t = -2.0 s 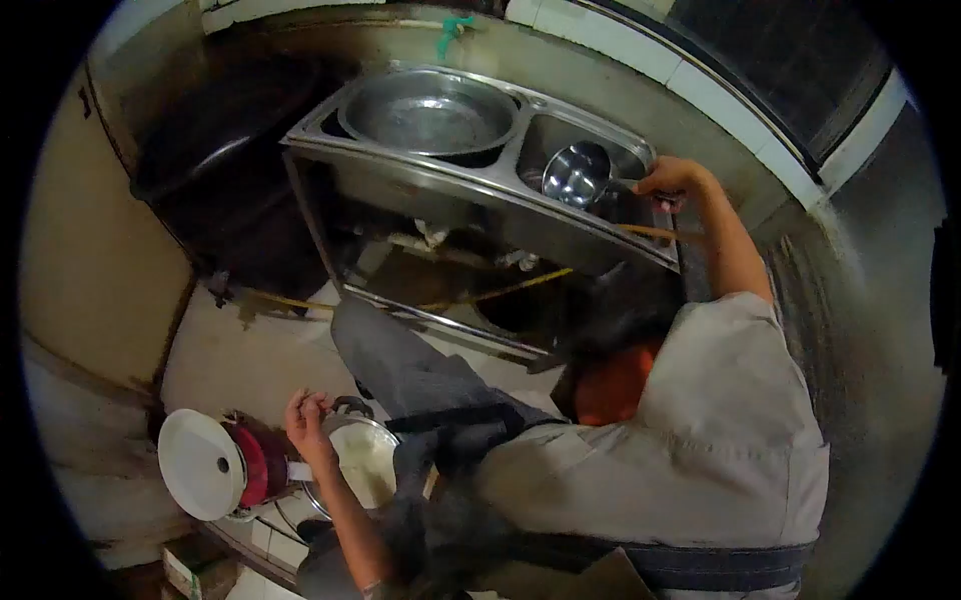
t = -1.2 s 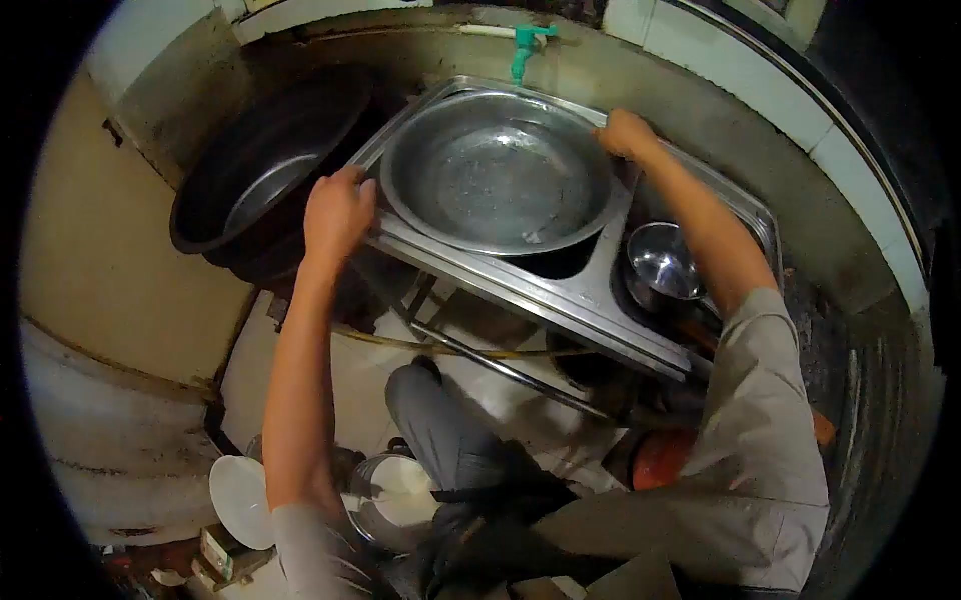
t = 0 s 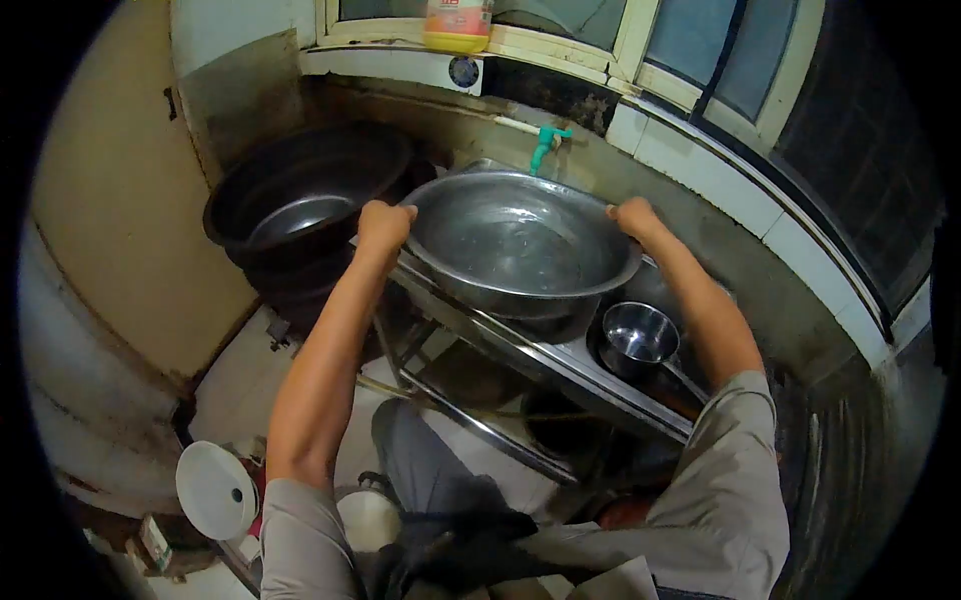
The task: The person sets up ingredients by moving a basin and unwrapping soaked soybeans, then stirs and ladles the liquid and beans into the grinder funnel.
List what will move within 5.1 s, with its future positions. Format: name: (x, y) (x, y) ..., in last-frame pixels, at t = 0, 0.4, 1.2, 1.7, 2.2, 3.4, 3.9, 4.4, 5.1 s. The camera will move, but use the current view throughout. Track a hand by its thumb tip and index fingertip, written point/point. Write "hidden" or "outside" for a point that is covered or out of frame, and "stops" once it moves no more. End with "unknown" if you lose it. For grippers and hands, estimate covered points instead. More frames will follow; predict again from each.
large steel basin: (518, 240) (454, 293) (295, 402) (326, 403) (336, 427) (341, 446) (324, 441) stops
left hand: (414, 212)/(403, 222) (329, 264)/(325, 285) (215, 422)/(214, 434) (268, 426)/(268, 431) (291, 447)/(292, 454) (309, 456)/(302, 466) (345, 461)/(333, 451) (255, 578)/(255, 575) (171, 475)/(154, 469)
right hand: (606, 210)/(619, 220) (574, 206)/(586, 211) (357, 332)/(369, 335) (368, 355)/(382, 355) (377, 392)/(386, 393) (397, 436)/(399, 433) (336, 434)/(343, 431) (278, 440)/(279, 442) (289, 459)/(287, 457)

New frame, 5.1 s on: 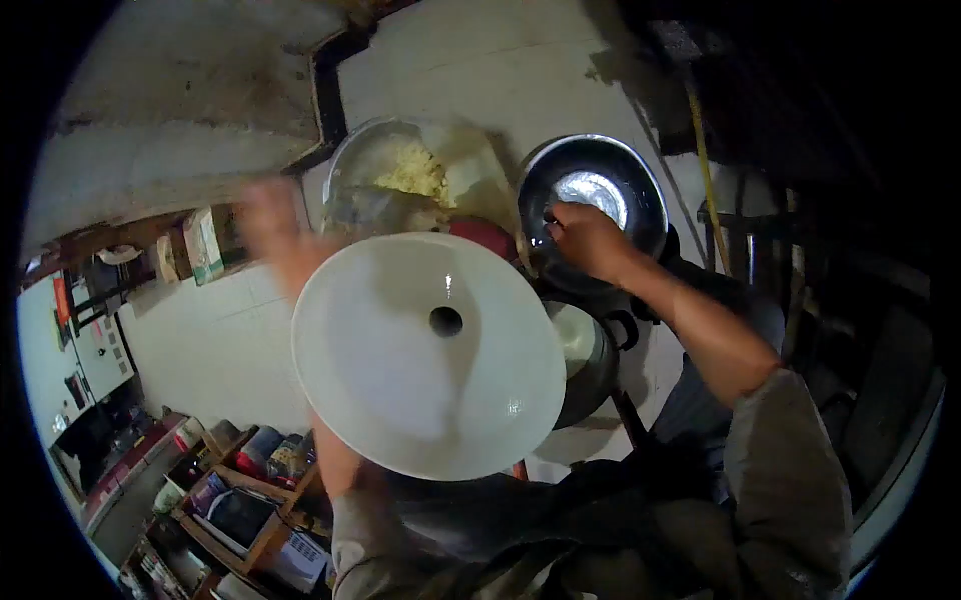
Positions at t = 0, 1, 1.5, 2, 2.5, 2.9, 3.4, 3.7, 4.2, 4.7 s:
translucent plastic bag: (466, 177) (466, 177) (466, 177) (442, 181) (428, 180) (408, 180) (380, 187) (371, 190) (354, 187) (324, 190)
left hand: (269, 235)/(220, 211) (401, 238)/(402, 199) (331, 292)/(333, 296) (376, 276)/(392, 282) (346, 273)/(352, 264) (323, 262)/(331, 254) (320, 271)/(311, 256) (317, 271)/(304, 251) (286, 251)/(270, 228) (289, 214)/(305, 238)
right hand: (556, 235)/(554, 226) (558, 219)/(564, 218) (517, 192)/(522, 220) (468, 187)/(482, 196) (447, 181)/(434, 170) (405, 175)/(399, 159) (398, 165)/(392, 145) (411, 162)/(407, 140) (385, 150)/(371, 126) (361, 148)/(361, 149)

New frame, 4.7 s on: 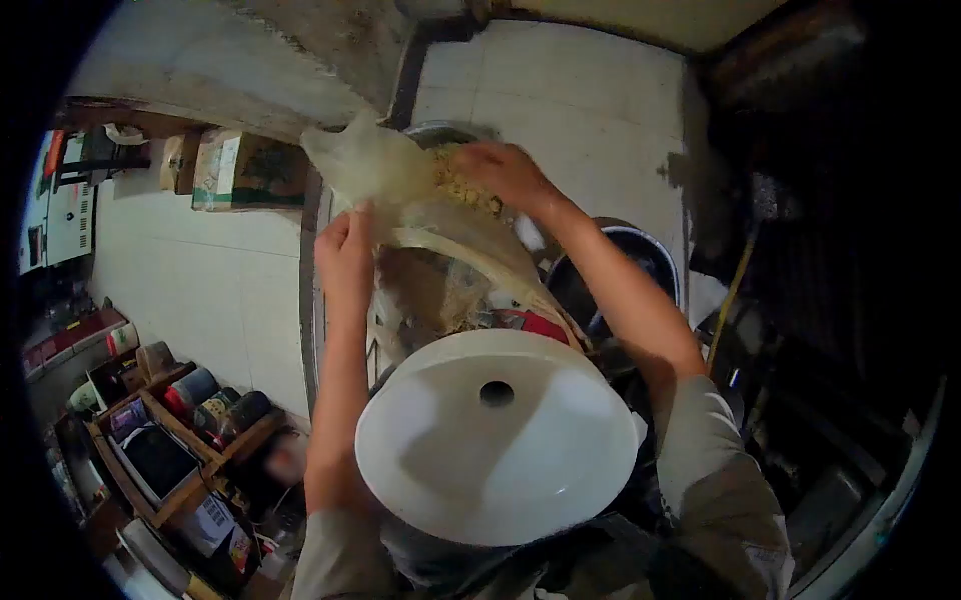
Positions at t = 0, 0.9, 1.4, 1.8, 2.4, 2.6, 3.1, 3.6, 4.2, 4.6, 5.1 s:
translucent plastic bag: (387, 180) (377, 186) (316, 155) (282, 167) (286, 170) (284, 167) (289, 166) (302, 153) (342, 164) (377, 171) (340, 155)
medium steel bowl: (453, 174) (488, 169) (619, 188) (622, 225) (605, 233) (606, 233) (614, 246) (628, 175) (454, 133) (395, 152) (395, 152)
left hand: (363, 204)/(366, 234) (360, 237)/(370, 265) (303, 204)/(324, 231) (297, 219)/(320, 239) (308, 226)/(331, 245) (308, 221)/(331, 240) (307, 214)/(331, 232) (298, 192)/(321, 211) (287, 188)/(309, 186) (290, 178)/(320, 176) (306, 195)/(304, 169)
right hand: (463, 167)/(456, 164) (535, 216)/(535, 216) (667, 249)/(674, 240) (666, 268)/(709, 237) (645, 299)/(677, 247) (638, 311)/(676, 254) (647, 343)/(693, 286) (678, 249)/(725, 201) (482, 148)/(503, 136) (463, 170)/(477, 178) (378, 161)/(396, 153)

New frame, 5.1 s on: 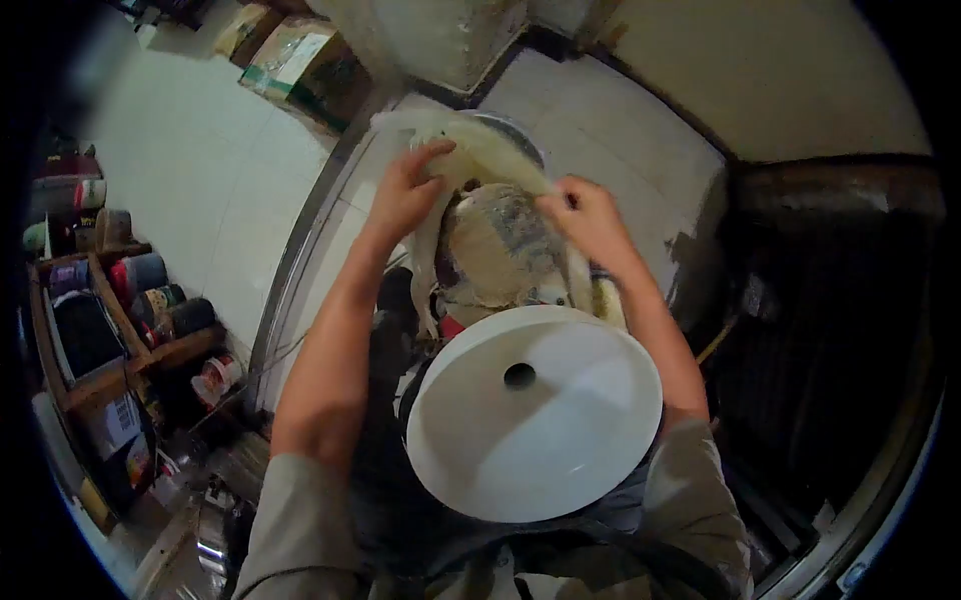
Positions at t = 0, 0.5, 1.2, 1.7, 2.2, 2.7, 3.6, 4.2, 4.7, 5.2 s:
translucent plastic bag: (473, 153) (443, 228) (429, 221) (429, 221) (429, 221) (429, 221) (429, 221) (429, 221) (429, 221) hidden
shiny straight-sided steel pot: hidden hidden (214, 548) (214, 548) (214, 548) (213, 540) (175, 540) (161, 547) (218, 528) (205, 517)
long metal ladle: hidden hidden hidden hidden hidden hidden (225, 495) (205, 523) (179, 524) outside
left hand: (441, 179)/(451, 151) (399, 266)/(401, 246) (407, 270)/(405, 259) (231, 432)/(230, 423) (196, 532)/(193, 531) (191, 531)/(192, 532) (155, 562)/(169, 569) (145, 573)/(157, 578) (192, 546)/(197, 553) (185, 536)/(174, 522)
right hand: (542, 205)/(553, 205) (580, 246)/(579, 262) (664, 302)/(647, 300) (621, 418)/(625, 416) (540, 440)/(543, 435) (255, 543)/(254, 529) (228, 502)/(231, 490) (208, 514)/(211, 506) (247, 589)/(242, 572) outside

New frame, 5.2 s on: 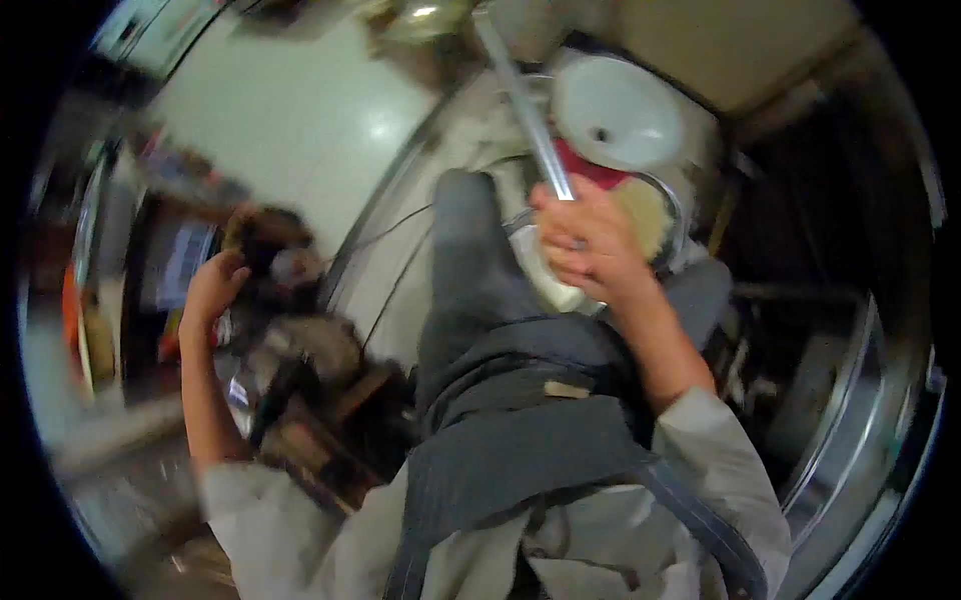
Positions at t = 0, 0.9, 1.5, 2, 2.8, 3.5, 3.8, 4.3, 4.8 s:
long metal ladle: (518, 97) (662, 269) (645, 247) (671, 240) (652, 240) (658, 232) (651, 235) (633, 238) (639, 230)
left hand: (252, 278)/(246, 267) (556, 267)/(552, 261) (543, 264)/(538, 259) (527, 264)/(523, 260) (542, 260)/(538, 257) (551, 258)/(547, 256) stops
right hand: (554, 202)/(539, 203) (647, 288)/(647, 293) (633, 267)/(637, 271) (651, 273)/(658, 275) (636, 266)/(634, 270) (642, 268)/(646, 270) (645, 271)/(646, 272) (635, 279)/(638, 277) (633, 264)/(633, 268)

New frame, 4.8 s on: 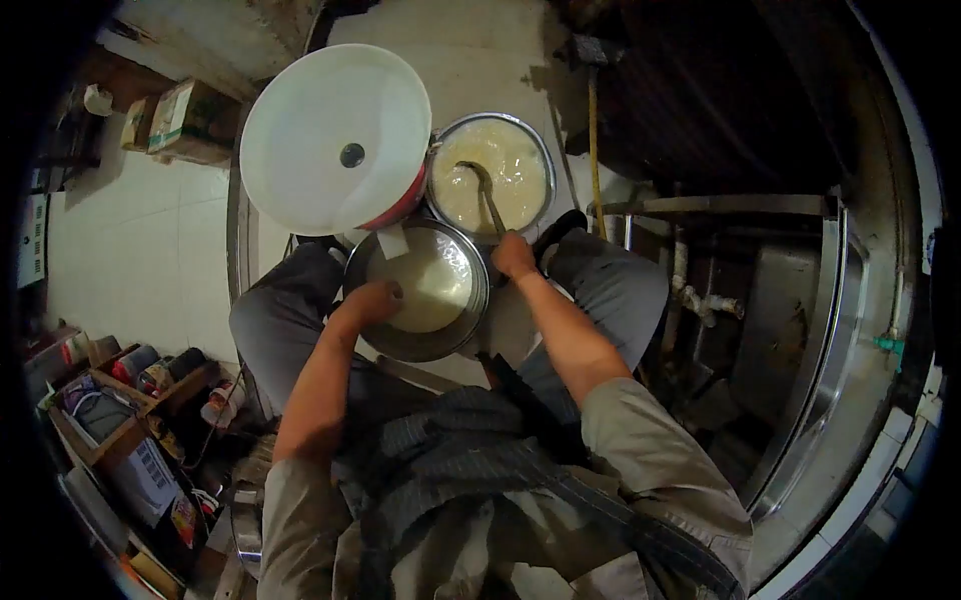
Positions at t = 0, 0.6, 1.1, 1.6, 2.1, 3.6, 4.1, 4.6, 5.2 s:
long metal ladle: (490, 199) (533, 181) (513, 169) (491, 189) (492, 224) (523, 195) (504, 214) (493, 205) (510, 219)
left hand: (398, 305)/(395, 295) (403, 304)/(402, 294) (407, 302)/(405, 291) (408, 301)/(406, 288) (409, 300)/(408, 285) (412, 301)/(411, 286) (397, 300)/(401, 291) (93, 415)/(84, 407) (80, 487)/(80, 489)
right hand: (499, 247)/(503, 247) (516, 233)/(523, 234) (510, 204)/(517, 205) (510, 233)/(514, 226) (524, 269)/(526, 259) (533, 233)/(535, 229) (522, 258)/(529, 252) (528, 242)/(530, 223) (519, 258)/(528, 237)

